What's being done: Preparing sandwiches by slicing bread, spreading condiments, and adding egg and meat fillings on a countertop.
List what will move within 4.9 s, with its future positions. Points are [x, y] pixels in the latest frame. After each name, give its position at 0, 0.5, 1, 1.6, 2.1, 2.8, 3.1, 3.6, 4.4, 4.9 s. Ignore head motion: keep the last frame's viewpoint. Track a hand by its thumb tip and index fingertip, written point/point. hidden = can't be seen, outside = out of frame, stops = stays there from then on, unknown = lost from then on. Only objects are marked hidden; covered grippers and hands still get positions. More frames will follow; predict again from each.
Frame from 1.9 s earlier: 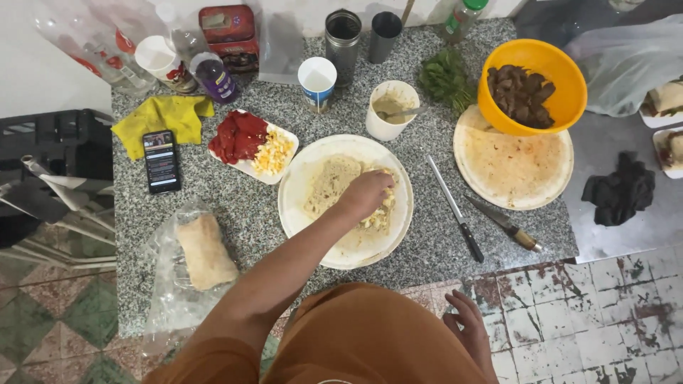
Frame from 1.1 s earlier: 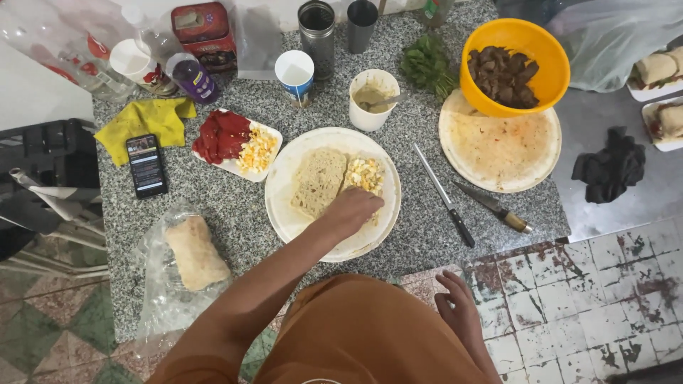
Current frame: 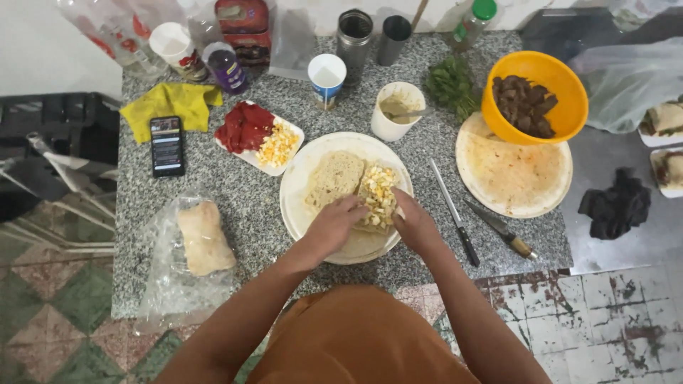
left hand: [359, 212]/[369, 207] [354, 228]/[362, 220] [353, 220]/[361, 214] [353, 204]/[381, 193] [369, 186]/[399, 166] [293, 216]/[297, 198] [284, 213]/[293, 200] [312, 217]/[314, 200] [389, 243]/[384, 230] [524, 233]/[512, 212]
right hand: [392, 215]/[390, 188] [389, 238]/[386, 220] [392, 243]/[386, 224] [419, 282]/[415, 266] [437, 315]/[435, 298] [420, 276]/[421, 259] [413, 278]/[413, 260] [440, 304]/[440, 286] [614, 211]/[651, 198] [617, 224]/[626, 211]

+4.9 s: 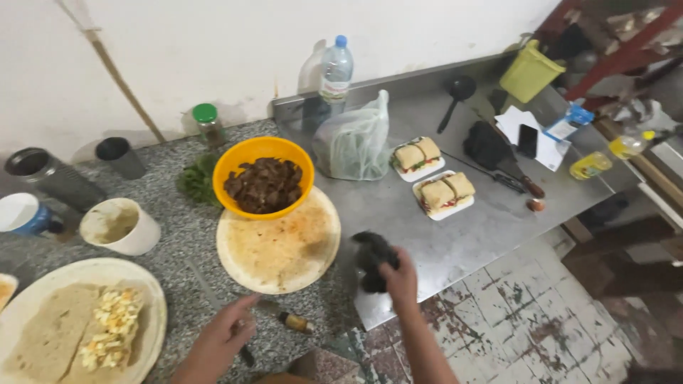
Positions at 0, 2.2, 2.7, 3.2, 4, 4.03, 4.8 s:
left hand: [256, 321]/[257, 297] outside outside outside outside outside outside

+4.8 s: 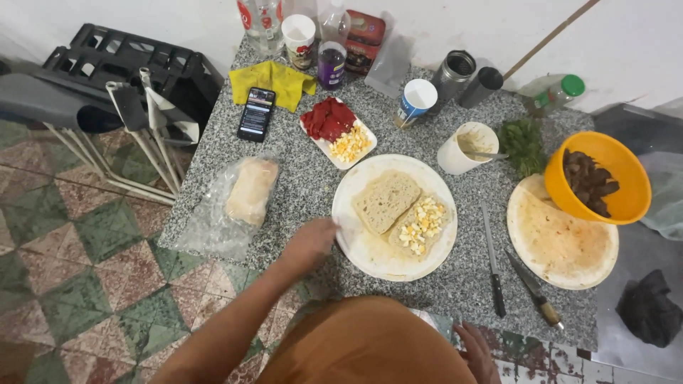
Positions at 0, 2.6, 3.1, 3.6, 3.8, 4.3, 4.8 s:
bread roll in clear plastic bag: [243, 198] [228, 191] stops
left hand: [338, 232]/[339, 241] [199, 220]/[196, 211] [310, 214]/[277, 177] [340, 306]/[338, 282] [343, 288]/[339, 267] [352, 242]/[356, 232] [381, 257]/[386, 248]
right hand: [452, 353]/[454, 326] [435, 345]/[439, 322] [458, 374]/[459, 353] outside/[487, 370] outside/[487, 367] [472, 357]/[480, 337] [525, 322]/[532, 305]

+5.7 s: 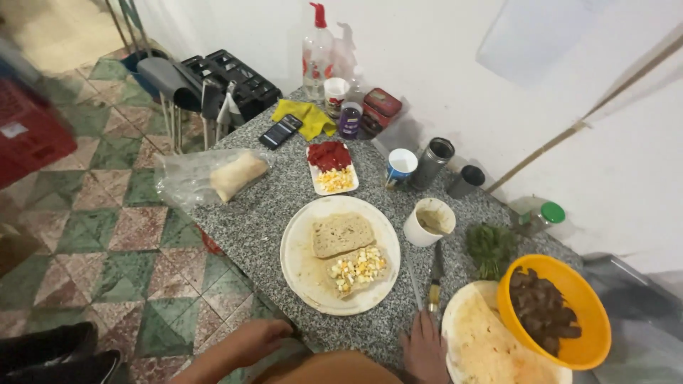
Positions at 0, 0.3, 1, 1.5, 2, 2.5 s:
long black-handled knife: [417, 297] [417, 297] [430, 330] [432, 313] [434, 279] [434, 279]
left hand: [280, 344]/[292, 336] [288, 333]/[298, 328] [262, 337]/[277, 329] [269, 330]/[278, 320] [247, 343]/[257, 335] [237, 257]/[227, 252]
right hand: [401, 334]/[418, 313] [403, 335]/[420, 318] [414, 374]/[426, 346] [423, 352]/[427, 325] [502, 355]/[516, 344] [521, 360]/[524, 361]

